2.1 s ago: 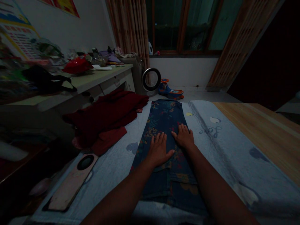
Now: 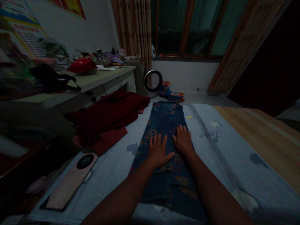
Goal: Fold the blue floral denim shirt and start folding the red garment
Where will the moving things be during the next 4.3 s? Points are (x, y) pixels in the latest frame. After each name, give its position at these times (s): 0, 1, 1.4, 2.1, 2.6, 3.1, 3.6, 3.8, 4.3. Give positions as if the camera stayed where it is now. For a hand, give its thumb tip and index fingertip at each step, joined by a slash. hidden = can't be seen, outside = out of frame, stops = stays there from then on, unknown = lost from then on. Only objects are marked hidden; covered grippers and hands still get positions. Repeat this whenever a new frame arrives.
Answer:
left hand: (174, 153)/(166, 136) (162, 150)/(157, 138) (159, 138)/(157, 133) (165, 133)/(160, 126) (155, 129)/(153, 123) (165, 128)/(165, 122) (164, 125)/(161, 121) (164, 125)/(161, 120) (166, 127)/(162, 120)

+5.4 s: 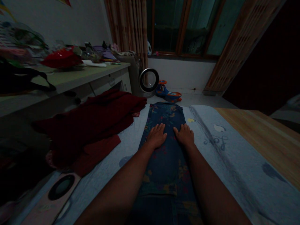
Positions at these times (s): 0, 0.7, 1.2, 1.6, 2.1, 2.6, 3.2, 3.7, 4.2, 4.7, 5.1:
right hand: (174, 128)/(181, 126) (167, 128)/(171, 123) (168, 125)/(175, 122) (175, 124)/(182, 123) (166, 125)/(168, 121) (172, 124)/(178, 121) (166, 129)/(167, 122) (166, 128)/(170, 122) (167, 129)/(166, 122) (170, 127)/(175, 123) (177, 125)/(181, 124)

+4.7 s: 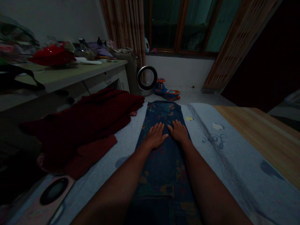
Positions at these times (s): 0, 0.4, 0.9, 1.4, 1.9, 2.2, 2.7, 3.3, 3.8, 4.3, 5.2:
left hand: (168, 135)/(164, 125) (168, 135)/(163, 125) (163, 134)/(165, 126) (163, 135)/(165, 126) (163, 133)/(163, 125) (163, 133)/(163, 125) (158, 134)/(155, 126) (162, 147)/(162, 136) (164, 147)/(163, 136) unknown
right hand: (168, 126)/(173, 121) (175, 124)/(180, 123) (165, 138)/(166, 129) (171, 136)/(177, 129) (169, 137)/(169, 126) (166, 141)/(167, 131) (165, 141)/(167, 131) (166, 141)/(166, 131) (166, 140)/(170, 130) (173, 138)/(179, 130) (168, 144)/(172, 135)

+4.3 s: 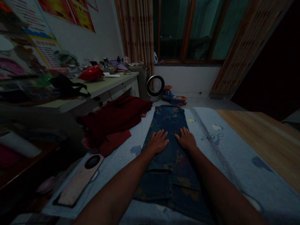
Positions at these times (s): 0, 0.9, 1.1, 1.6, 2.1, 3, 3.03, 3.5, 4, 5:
right hand: (175, 135)/(181, 129) (171, 139)/(175, 132) (175, 138)/(180, 133) (169, 140)/(168, 132) (170, 140)/(173, 133) (167, 142)/(167, 135) (167, 142)/(167, 134) (167, 142)/(168, 134) (167, 142)/(168, 134) (171, 141)/(174, 134)

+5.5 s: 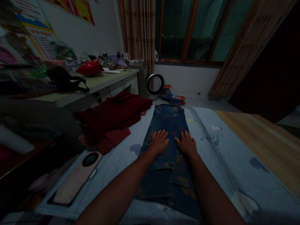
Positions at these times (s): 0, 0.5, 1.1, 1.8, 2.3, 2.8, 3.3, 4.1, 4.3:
left hand: (168, 140)/(168, 133) (168, 140)/(168, 133) (166, 139)/(168, 133) (153, 136)/(154, 131) (168, 151)/(168, 143) stops
right hand: (175, 137)/(182, 132) (176, 139)/(178, 133) (169, 145)/(172, 137) (172, 144)/(176, 137) (172, 145)/(176, 137) (176, 143)/(181, 137) (175, 143)/(172, 134) (180, 144)/(183, 137) (185, 144)/(185, 136)

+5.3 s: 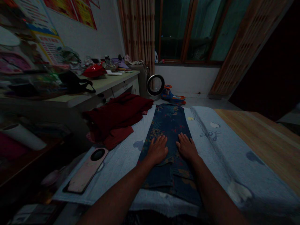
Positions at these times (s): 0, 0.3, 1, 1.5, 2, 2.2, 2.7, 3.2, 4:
left hand: (167, 148)/(168, 138) (167, 147)/(167, 138) (167, 148)/(167, 138) (167, 148)/(167, 138) (167, 148)/(167, 138) (167, 148)/(167, 138) (167, 147)/(167, 138) (163, 146)/(160, 136) (167, 153)/(165, 143)
right hand: (177, 142)/(178, 135) (181, 140)/(185, 134) (171, 145)/(169, 138) (176, 146)/(176, 139) (186, 146)/(186, 140) (183, 145)/(183, 139) (172, 149)/(171, 141) stops

